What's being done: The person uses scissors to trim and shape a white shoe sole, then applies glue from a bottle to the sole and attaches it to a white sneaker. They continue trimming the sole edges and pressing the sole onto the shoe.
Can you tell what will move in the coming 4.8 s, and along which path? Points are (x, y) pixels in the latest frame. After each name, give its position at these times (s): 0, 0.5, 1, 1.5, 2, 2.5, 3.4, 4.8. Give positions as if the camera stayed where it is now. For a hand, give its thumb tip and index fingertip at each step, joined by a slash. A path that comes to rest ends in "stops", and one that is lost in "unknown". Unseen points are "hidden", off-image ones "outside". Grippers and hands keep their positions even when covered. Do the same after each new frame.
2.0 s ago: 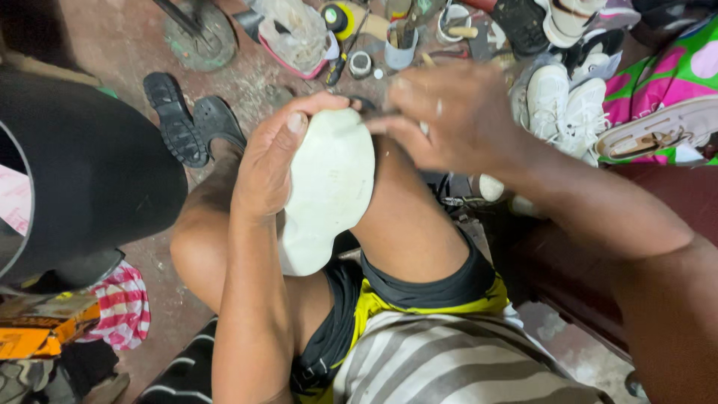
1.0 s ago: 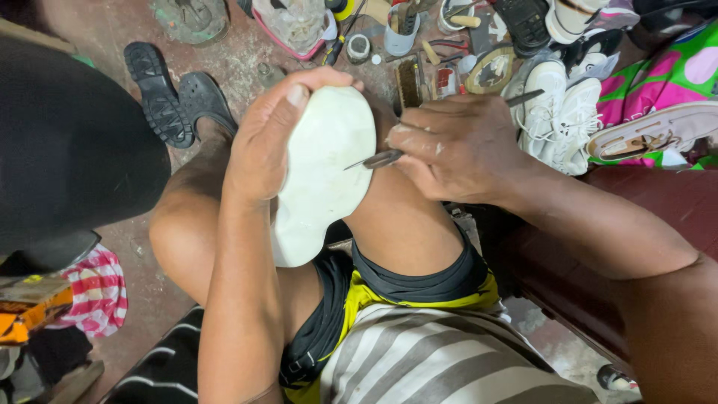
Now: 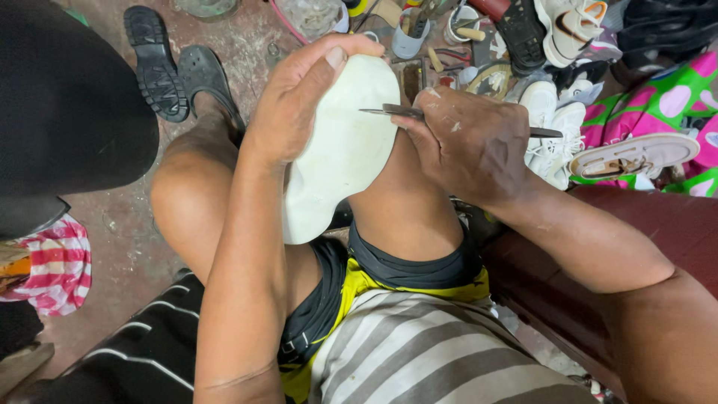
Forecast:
white-soled shoe: (340, 146) (338, 137) (337, 140) (330, 143) (330, 142) (318, 146) (322, 140) (344, 138)
metal scissors: (404, 111) (390, 80) (407, 148) (374, 96) (396, 159) (347, 95) (377, 142) (421, 101)
left hand: (339, 54)/(376, 51) (326, 47)/(366, 40) (332, 50)/(368, 47) (317, 45)/(360, 39) (314, 48)/(355, 38) (304, 42)/(348, 34) (306, 46)/(346, 37) (328, 44)/(366, 51)
right hand: (394, 118)/(428, 117) (387, 106)/(421, 101) (391, 148)/(402, 137) (377, 109)/(402, 104) (386, 160)/(397, 142) (346, 108)/(373, 97) (377, 148)/(396, 132) (408, 107)/(435, 92)

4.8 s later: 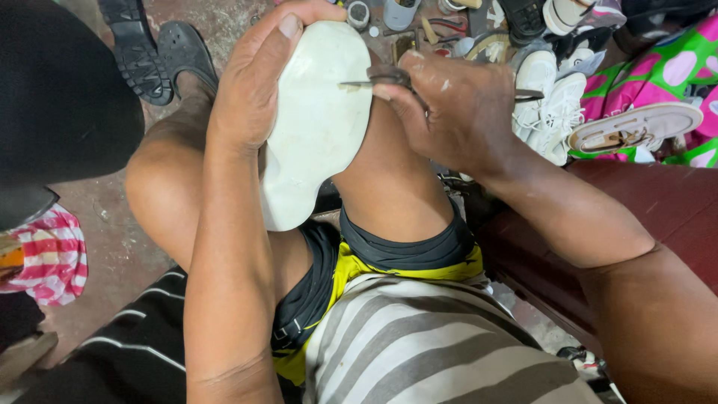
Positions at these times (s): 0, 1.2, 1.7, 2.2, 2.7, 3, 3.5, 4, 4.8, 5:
metal scissors: (390, 80) (390, 81) (388, 99) (375, 41) (388, 101) (387, 105) (378, 56) (389, 112) (380, 137) (383, 127)
left hand: (288, 22)/(331, 29) (290, 30)/(332, 36) (281, 22)/(324, 27) (286, 32)/(326, 35) (281, 26)/(320, 40) (277, 30)/(322, 25) (283, 32)/(327, 34) (281, 33)/(320, 39) (272, 29)/(309, 30) (289, 57)/(309, 20)
right hand: (378, 87)/(405, 70) (379, 91)/(397, 72) (374, 109)/(396, 88) (370, 66)/(393, 39) (374, 110)/(393, 96) (378, 108)/(396, 86) (373, 75)/(397, 48) (378, 119)/(400, 105) (374, 145)/(393, 127) (375, 135)/(386, 110)

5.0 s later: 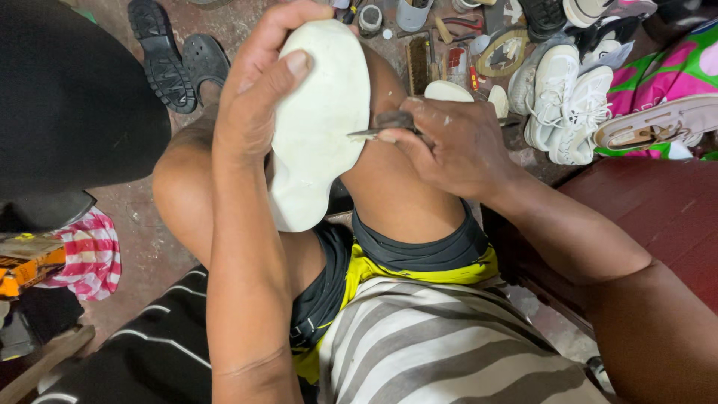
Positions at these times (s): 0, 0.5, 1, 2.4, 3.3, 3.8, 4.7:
white-soled shoe: (319, 123) (301, 122) (300, 123) (299, 123) (296, 128) (301, 121) (297, 122)
metal scissors: (394, 125) (373, 45) (348, 59) (335, 77) (327, 76) (340, 101) (303, 83)
left hand: (299, 57)/(318, 20) (250, 14)/outside (254, 23)/outside (245, 12)/outside (235, 16)/(260, 12) (230, 21)/(251, 25) (230, 23)/(254, 21)
right hand: (385, 133)/(396, 108) (367, 64)/(392, 35) (347, 79)/(362, 46) (326, 93)/(342, 64) (327, 89)/(340, 63) (332, 116)/(363, 103) (307, 94)/(335, 82)

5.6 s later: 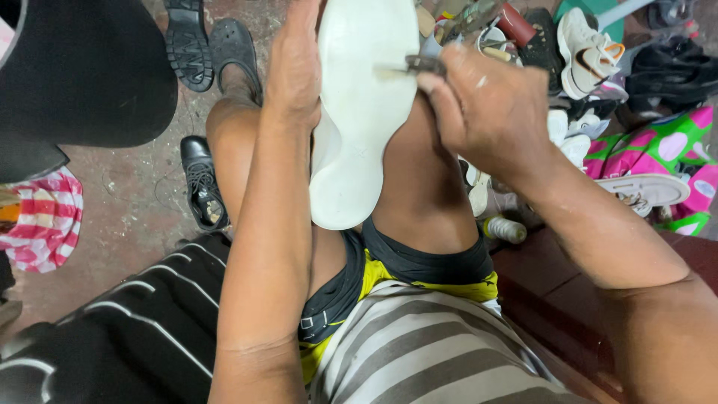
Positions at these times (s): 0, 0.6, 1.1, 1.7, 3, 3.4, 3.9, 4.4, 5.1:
white-soled shoe: (359, 103) (356, 100) (356, 101) (349, 95) (348, 91) (346, 90) (348, 91) (347, 93) (346, 87)
metal scissors: (424, 66) (383, 36) (381, 86) (386, 118) (371, 8) outside (356, 46) (358, 62) (382, 12)
left hand: (309, 1)/outside outside outside/(345, 12) outside outside outside outside outside outside
right hand: (422, 82)/(443, 84) (387, 50)/(409, 38) (389, 101)/(409, 94) (386, 121)/(400, 106) (374, 27)/(392, 4) (358, 16)/outside (364, 59)/(379, 37) (368, 77)/(383, 64) (376, 41)/(399, 22)

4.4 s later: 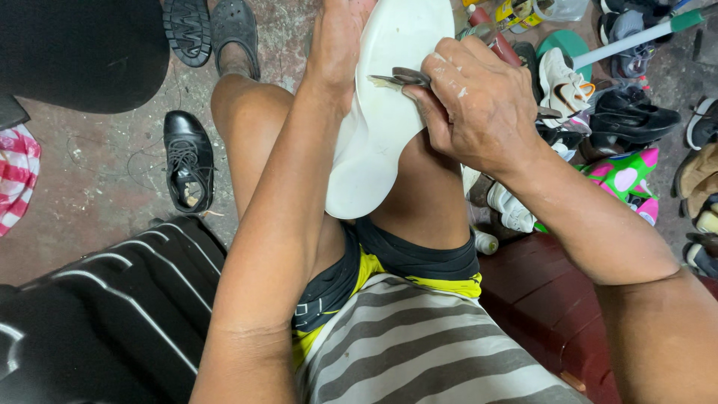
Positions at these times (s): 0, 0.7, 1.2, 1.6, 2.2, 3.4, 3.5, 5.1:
metal scissors: (412, 77) (445, 37) outside (424, 36) (402, 74) (413, 110) (414, 90) (487, 122)
left hand: outside/(412, 5) outside outside outside outside outside/(390, 15) unknown
right hand: (416, 93)/(436, 84) (433, 62)/(459, 49) (437, 15)/outside (415, 57)/(441, 30) (405, 90)/(421, 72) (412, 120)/(440, 111) (419, 108)/(440, 97) (472, 135)/(494, 123)

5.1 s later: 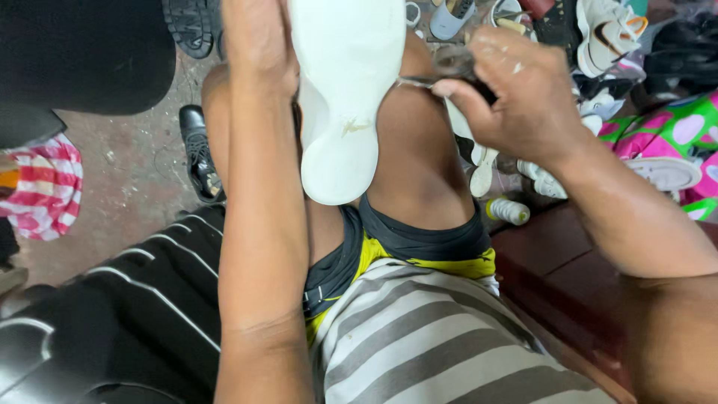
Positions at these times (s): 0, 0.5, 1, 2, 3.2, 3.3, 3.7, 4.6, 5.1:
white-soled shoe: hidden (359, 72) (344, 68) (343, 74) (343, 74) (325, 79) (325, 78) (336, 70) (339, 59)
metal scissors: (454, 70) (519, 77) (503, 99) (499, 109) (524, 75) (494, 69) (344, 65) (398, 12) (487, 33)
small pale scrap of sole scrapings: (353, 128) (353, 128) (357, 136) (265, 90) hidden hidden hidden hidden hidden
right hand: (440, 88)/(462, 69) (492, 92)/(521, 82) (487, 109)/(518, 111) (485, 118)/(503, 122) (503, 87)/(524, 85) (480, 84)/(500, 72) (349, 81)/(372, 60) (401, 27)/(417, 2) (460, 62)/(483, 48)

